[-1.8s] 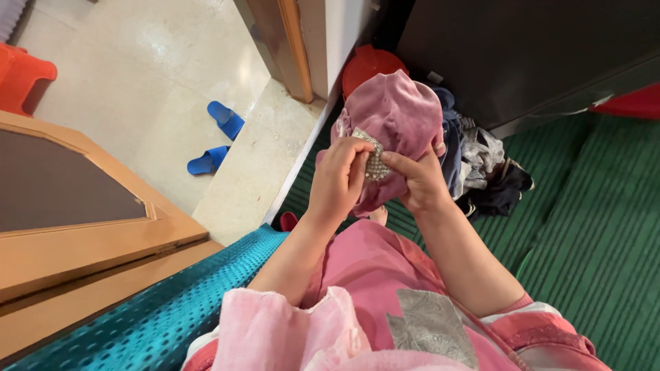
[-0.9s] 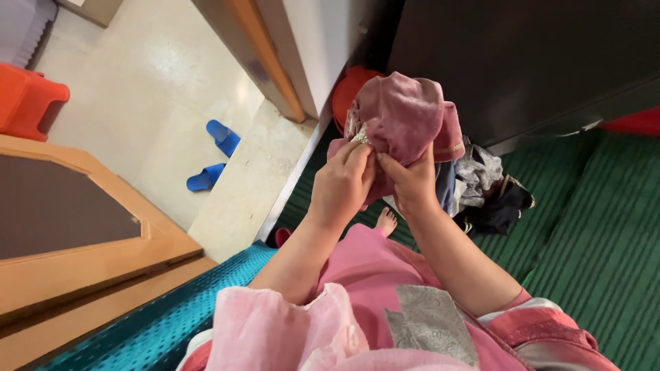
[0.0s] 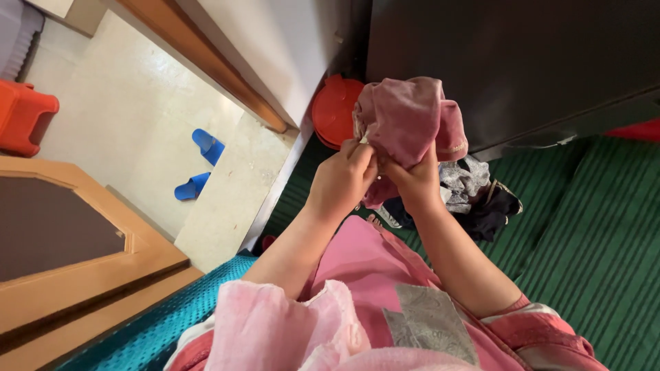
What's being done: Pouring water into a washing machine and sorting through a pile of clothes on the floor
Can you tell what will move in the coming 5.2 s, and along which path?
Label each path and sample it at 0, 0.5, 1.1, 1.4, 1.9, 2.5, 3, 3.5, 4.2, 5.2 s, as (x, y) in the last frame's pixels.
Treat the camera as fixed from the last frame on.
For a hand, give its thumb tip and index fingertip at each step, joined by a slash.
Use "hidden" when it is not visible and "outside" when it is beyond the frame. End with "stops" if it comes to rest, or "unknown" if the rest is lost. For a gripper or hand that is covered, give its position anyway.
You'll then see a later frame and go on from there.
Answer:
pink velvet garment with sequin trim: (405, 126) (389, 124) (391, 120) (405, 120) (402, 122) (402, 120) (391, 125) (389, 130) (389, 123) (387, 123)
left hand: (367, 157)/(363, 168) (355, 136)/(361, 140) (340, 141)/(347, 145) (349, 139)/(362, 143) (367, 121)/(351, 142) (360, 134)/(363, 151) (369, 144)/(366, 136) (364, 144)/(367, 145) (363, 145)/(363, 141) (363, 147)/(368, 137)
right hand: (380, 158)/(405, 128) (377, 148)/(398, 123) (388, 141)/(402, 120) (390, 141)/(410, 122) (391, 146)/(417, 126) (381, 151)/(430, 116) (374, 148)/(415, 113) (370, 153)/(404, 118) (368, 152)/(405, 116) (373, 149)/(406, 116)

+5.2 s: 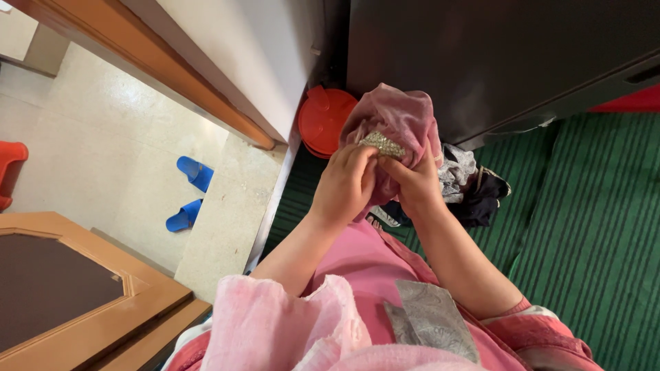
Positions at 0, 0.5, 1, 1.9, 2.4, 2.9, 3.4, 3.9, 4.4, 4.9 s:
pink velvet garment with sequin trim: (392, 134) (393, 132) (395, 126) (388, 137) (396, 132) (388, 137) (386, 140) (401, 149) (419, 178) (417, 167)
left hand: (373, 161)/(376, 151) (373, 157)/(378, 153) (372, 152)/(374, 155) (343, 140)/(346, 147) (379, 152)/(367, 145) (368, 149)/(368, 146) (342, 142)/(355, 146) (320, 137)/(353, 136) (321, 179)/(333, 181) (315, 165)/(327, 168)
right hand: (379, 161)/(407, 125) (384, 162)/(413, 125) (386, 162)/(411, 125) (392, 151)/(410, 117) (384, 159)/(412, 119) (391, 158)/(410, 123) (393, 157)/(407, 119) (433, 147)/(434, 131) (463, 177)/(449, 170) (452, 168)/(437, 161)

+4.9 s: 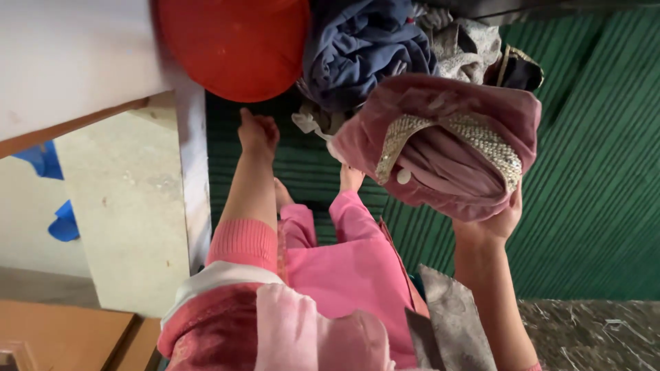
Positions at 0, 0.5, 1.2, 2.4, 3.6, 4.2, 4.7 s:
pink velvet garment with sequin trim: (443, 146) (444, 146) (455, 184) hidden hidden outside outside
left hand: (244, 111)/(267, 114) (223, 100)/(254, 104) (334, 130)/(331, 113) unknown
right hand: (523, 154)/(488, 134) (514, 156)/(487, 130) (564, 203)/(513, 165) unknown

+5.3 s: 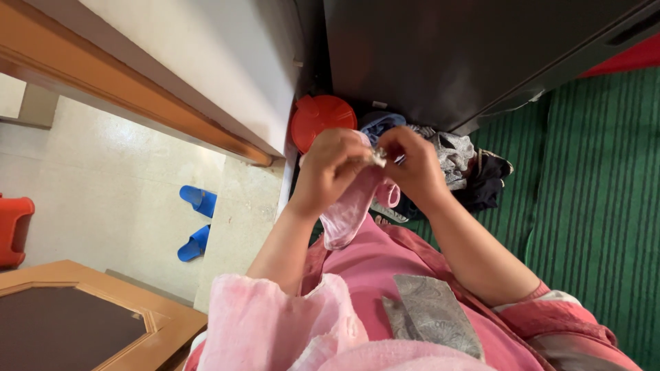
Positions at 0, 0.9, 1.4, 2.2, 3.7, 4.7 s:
pink velvet garment with sequin trim: (356, 194) (372, 194) (358, 180) (387, 146) (388, 201) (453, 167)
left hand: (371, 157)/(372, 153) (356, 157)/(359, 156) (332, 139)/(329, 127) (319, 122)/(325, 109) (395, 209)/(380, 177) (411, 179)/(404, 178)
right hand: (376, 160)/(378, 143) (377, 158)/(383, 131) (379, 164)/(388, 122) (441, 121)/(432, 124) (406, 205)/(401, 204) (471, 192)/(468, 199)

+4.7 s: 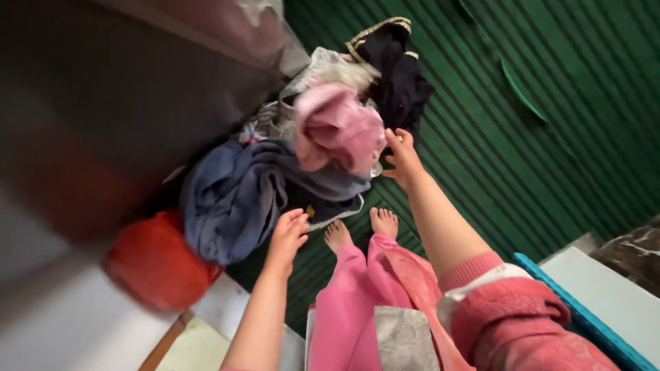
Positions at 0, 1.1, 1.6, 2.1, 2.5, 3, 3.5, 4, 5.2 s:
black garment with gold trim: (394, 74) (454, 142) (436, 280) (314, 347) outside outside outside outside outside
left hand: (304, 219)/(301, 212) (365, 208)/(348, 168) (390, 241)/(393, 207) unknown
right hand: (389, 131)/(397, 131) (504, 150)/(503, 137) outside (444, 367)/(424, 292) outside/(351, 357) outside outside outside outside

